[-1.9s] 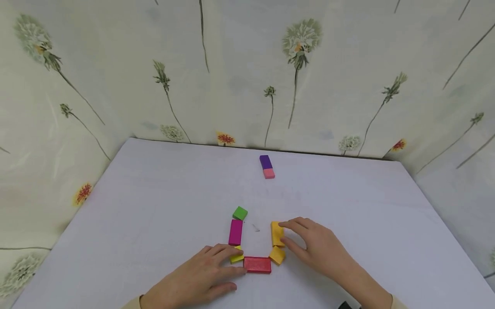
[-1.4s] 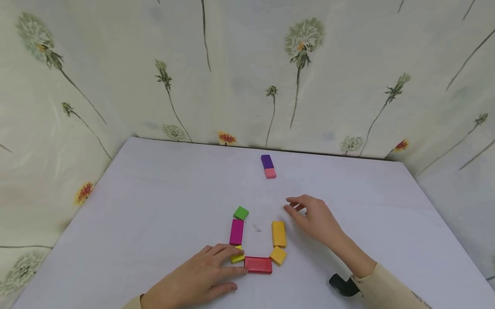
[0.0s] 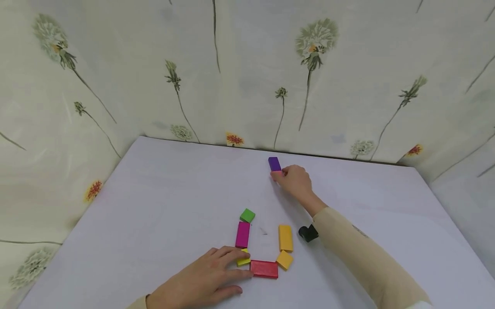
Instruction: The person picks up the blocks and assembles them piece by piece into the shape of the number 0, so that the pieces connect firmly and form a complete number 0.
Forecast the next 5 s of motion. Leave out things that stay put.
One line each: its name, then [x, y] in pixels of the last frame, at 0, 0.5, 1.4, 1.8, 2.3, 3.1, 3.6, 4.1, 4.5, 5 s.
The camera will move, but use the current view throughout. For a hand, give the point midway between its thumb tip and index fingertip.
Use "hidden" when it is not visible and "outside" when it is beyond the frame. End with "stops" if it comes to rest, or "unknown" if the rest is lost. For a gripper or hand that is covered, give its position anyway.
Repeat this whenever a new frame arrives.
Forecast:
small pink square block: [278, 174] [280, 174] [279, 179] [277, 183] [279, 191] [278, 209] [280, 213] [281, 212] [279, 213] [279, 217]
right hand: [286, 176] [287, 173] [286, 176] [285, 180] [287, 188] [287, 205] [288, 209] stops

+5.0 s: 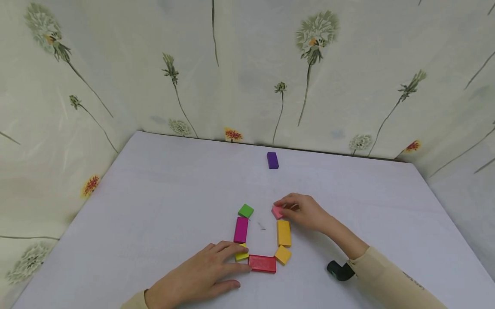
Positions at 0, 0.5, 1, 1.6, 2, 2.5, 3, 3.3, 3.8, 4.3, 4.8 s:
right hand: [286, 207] [286, 208] [286, 209] [292, 190] [291, 181] [291, 173] [288, 165] [284, 162] [282, 161] stops

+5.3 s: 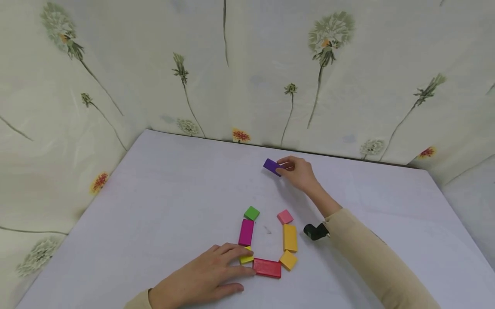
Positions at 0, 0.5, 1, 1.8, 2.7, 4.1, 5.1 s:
purple rectangular block: [273, 167] [268, 176] [266, 183] [268, 195] [268, 201] [266, 206] [266, 207]
right hand: [286, 166] [281, 174] [280, 182] [282, 193] [282, 198] [280, 202] [280, 203]

